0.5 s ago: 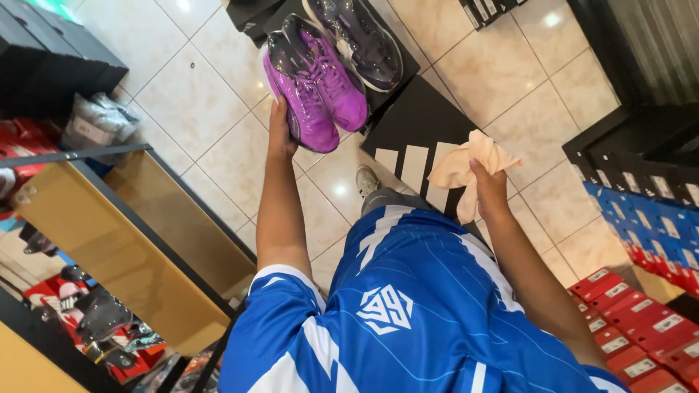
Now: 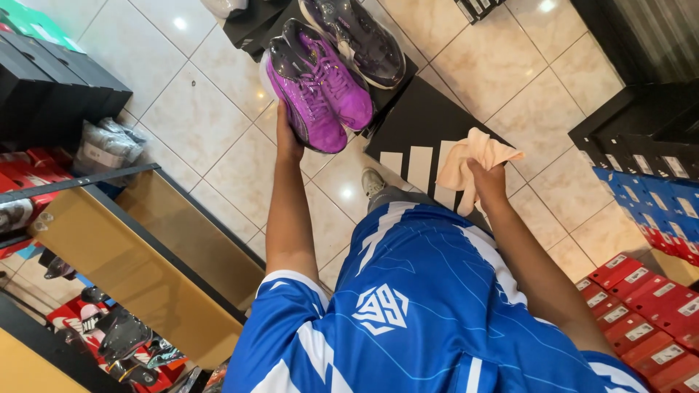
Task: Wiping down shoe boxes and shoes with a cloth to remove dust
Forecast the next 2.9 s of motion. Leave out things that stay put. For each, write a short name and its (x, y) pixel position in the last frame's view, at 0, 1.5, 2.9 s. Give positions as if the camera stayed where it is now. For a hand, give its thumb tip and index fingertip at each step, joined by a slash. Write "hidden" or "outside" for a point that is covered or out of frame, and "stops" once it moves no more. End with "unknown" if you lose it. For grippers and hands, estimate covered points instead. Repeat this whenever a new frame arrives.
peach cloth: (474, 159) (448, 154) (413, 149)
black shoe box with white stripes: (428, 145) (435, 147) (461, 150)
left hand: (275, 95)/(290, 91) (373, 156)/(366, 159) (428, 160)/(402, 159)
right hand: (466, 161)/(481, 153) (431, 192)/(438, 161) (406, 140)/(390, 132)

